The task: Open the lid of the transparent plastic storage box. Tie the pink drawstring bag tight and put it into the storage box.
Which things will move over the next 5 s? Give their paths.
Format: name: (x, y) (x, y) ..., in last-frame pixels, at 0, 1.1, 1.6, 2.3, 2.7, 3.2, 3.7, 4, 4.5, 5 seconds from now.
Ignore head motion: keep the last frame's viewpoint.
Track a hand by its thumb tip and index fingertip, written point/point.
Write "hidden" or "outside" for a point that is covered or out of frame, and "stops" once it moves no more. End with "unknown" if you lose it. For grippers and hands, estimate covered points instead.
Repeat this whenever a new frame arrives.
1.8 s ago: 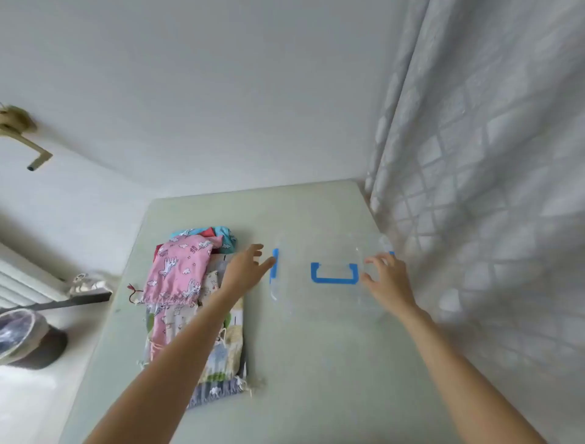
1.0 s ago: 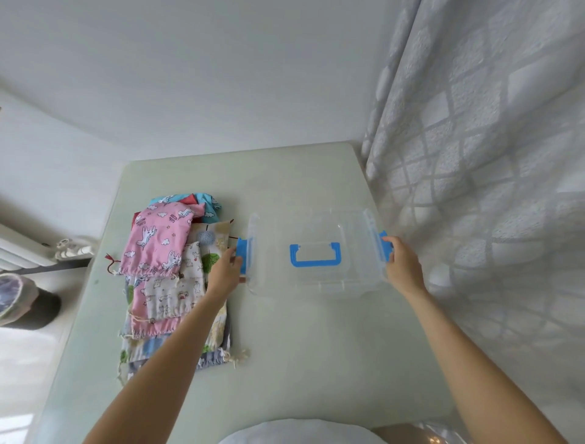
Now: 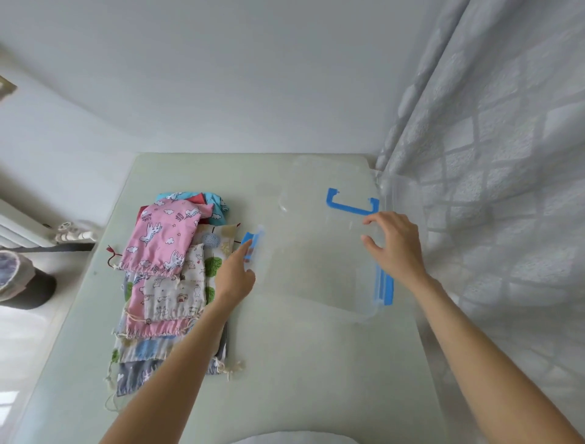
transparent lid with blue handle: (354, 195) (332, 217) stops
transparent storage box with blue latches: (318, 270) (314, 286) (328, 282) stops
pink unicorn drawstring bag: (163, 237) (163, 237) (163, 237) (167, 238) (170, 256) (181, 281) (170, 275) (166, 273) (181, 317) (189, 329)
left hand: (245, 271)/(249, 238) (263, 276)/(244, 247) (152, 286)/(150, 270) (153, 273)/(151, 263) (135, 282)/(126, 276) (169, 315)/(162, 304) (107, 307)/(122, 294) (65, 276)/(87, 291) (83, 301)/(96, 306) (140, 330)/(147, 329)
right hand: (365, 236)/(367, 225) (362, 271)/(345, 255) (209, 285)/(204, 277) (182, 260)/(177, 259) (192, 288)/(191, 285) (212, 319)/(206, 321) (211, 290)/(215, 286) (190, 262)/(192, 258) (227, 282)/(219, 291) (210, 318)/(222, 312)

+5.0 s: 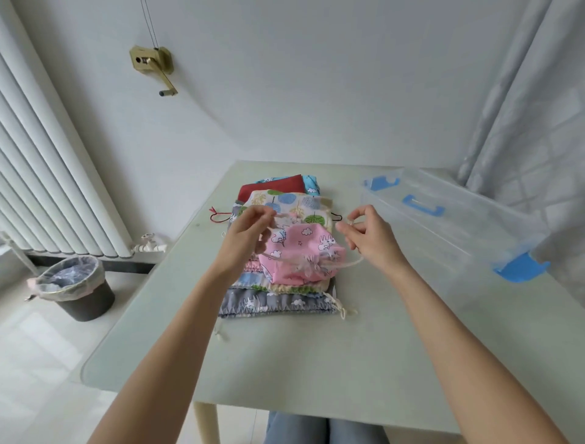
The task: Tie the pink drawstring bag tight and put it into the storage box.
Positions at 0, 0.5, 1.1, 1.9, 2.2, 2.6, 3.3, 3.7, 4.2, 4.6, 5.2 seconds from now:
pink unicorn drawstring bag: (302, 253) (311, 267) (309, 254) (309, 256) (310, 257) (302, 266) (303, 265) (299, 257) (302, 272) (303, 259) (306, 259)
left hand: (271, 215)/(278, 216) (311, 204)/(331, 202) (314, 249)/(321, 257) (279, 246)/(288, 248) (285, 246)/(282, 259) (292, 280)/(289, 289) (316, 299)/(302, 313) (303, 266)/(315, 287) (324, 217)/(331, 204) (333, 274)/(329, 273) (321, 256)/(324, 266)
right hand: (337, 222)/(347, 220) (311, 230)/(301, 238) (340, 252)/(333, 246) (354, 245)/(344, 245) (372, 238)/(363, 235) (362, 269)/(356, 277) (347, 310)/(346, 317) (332, 265)/(333, 257) (323, 272)/(322, 267) (331, 265)/(334, 262) (339, 266)/(339, 269)

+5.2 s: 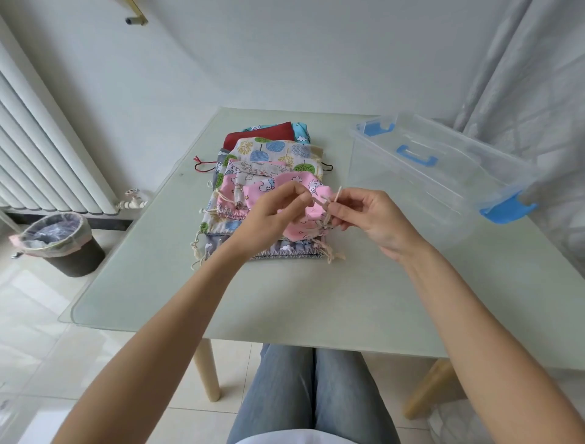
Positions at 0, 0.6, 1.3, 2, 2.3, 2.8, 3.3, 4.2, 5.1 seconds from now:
left hand: (310, 197)/(312, 209) (333, 213)/(329, 211) (310, 209)/(309, 213) (299, 220)/(297, 221) (305, 207)/(313, 207) (313, 213)/(313, 212) (326, 214)/(329, 211) (316, 211)/(322, 207) (283, 214)/(283, 215)
right hand: (328, 209)/(328, 211) (335, 220)/(332, 210) (321, 210)/(319, 201) (326, 197)/(330, 200) (317, 207)/(312, 211) (330, 193)/(328, 207) (332, 214)/(329, 208) (321, 207)/(327, 203) (300, 214)/(298, 209)

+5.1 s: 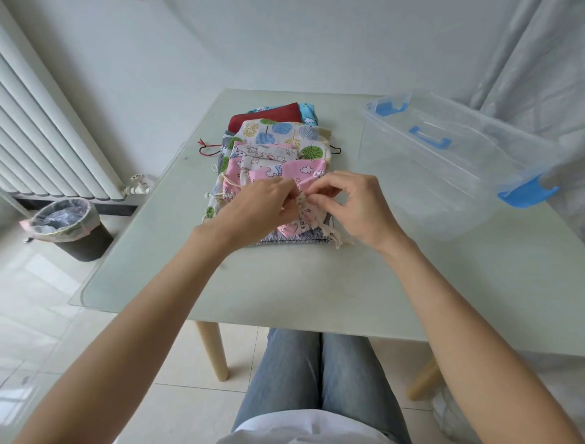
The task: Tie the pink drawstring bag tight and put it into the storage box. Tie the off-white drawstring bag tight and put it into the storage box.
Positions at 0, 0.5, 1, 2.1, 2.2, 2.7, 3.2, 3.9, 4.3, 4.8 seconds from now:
pink unicorn drawstring bag: (298, 189) (292, 187) (290, 194) (314, 134) (328, 112) (469, 6) (434, 134) (436, 179) stops
off-white cat-print drawstring bag: (261, 157) (261, 157) (261, 157) (261, 157) (261, 157) (261, 157) (261, 157) (261, 157) (261, 157) (255, 133)
left hand: (291, 198)/(291, 199) (286, 201)/(287, 213) (277, 214)/(276, 221) (292, 137)/(284, 147) (304, 98)/(289, 109) (433, 7)/(417, 11) (416, 124)/(427, 111) (311, 173)/(312, 169) (250, 188)/(247, 168) (251, 175)/(239, 183)
right hand: (309, 198)/(306, 192) (310, 195)/(311, 195) (320, 212)/(320, 215) (347, 86)/(350, 95) (380, 35)/(379, 39) outside (468, 126)/(459, 115) (331, 174)/(327, 171) (299, 187)/(306, 170) (302, 181)/(304, 173)

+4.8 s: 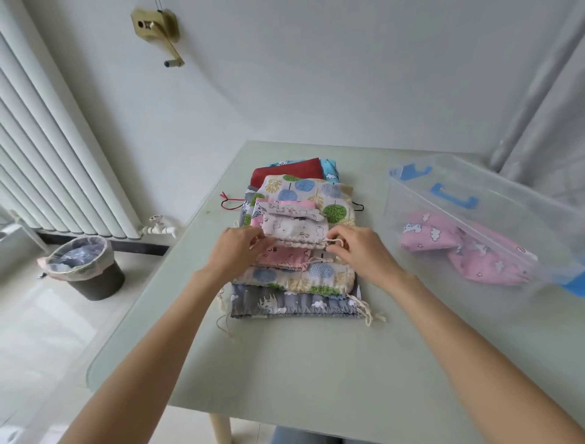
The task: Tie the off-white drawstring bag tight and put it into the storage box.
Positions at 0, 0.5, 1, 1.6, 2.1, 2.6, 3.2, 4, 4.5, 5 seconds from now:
off-white cat-print drawstring bag: (294, 227) (305, 216) (319, 276) (327, 282) (330, 273) (338, 248) (332, 232) (341, 195) (346, 225) (345, 224)
left hand: (275, 238)/(260, 243) (262, 184)/(288, 189) (258, 211)/(260, 221) (327, 188)/(347, 194) (325, 207)/(332, 206) (354, 211)/(349, 206) (344, 185)/(350, 184) (302, 150)/(303, 160) (328, 186)/(334, 174) (320, 189)/(319, 190)
right hand: (328, 245)/(328, 237) (371, 187)/(372, 207) (393, 216)/(398, 238) (325, 225)/(314, 228) (343, 218)/(337, 223) (350, 183)/(342, 196) (347, 179)/(350, 173) (378, 157)/(366, 163) (359, 184)/(378, 179) (377, 177)/(382, 172)

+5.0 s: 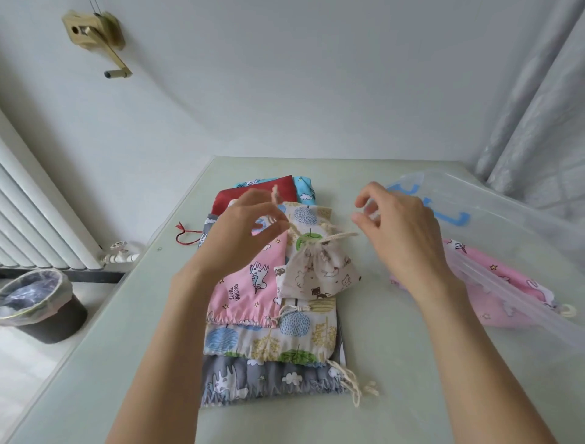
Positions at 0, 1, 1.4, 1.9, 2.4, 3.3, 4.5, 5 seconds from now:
off-white cat-print drawstring bag: (319, 271) (319, 256) (320, 253) (321, 268) (322, 270) (324, 268) (324, 281) (319, 269)
left hand: (286, 223)/(286, 224) (292, 212)/(292, 226) (301, 210)/(316, 219) (323, 226)/(331, 220) (339, 235)/(327, 215) (326, 213)/(321, 214) (320, 235)/(312, 220) (323, 213)/(324, 203)
right hand: (356, 206)/(361, 201) (328, 204)/(323, 226) (339, 202)/(328, 207) (321, 210)/(326, 204) (315, 222)/(317, 218) (326, 217)/(329, 215) (329, 233)/(323, 228) (337, 209)/(336, 206)

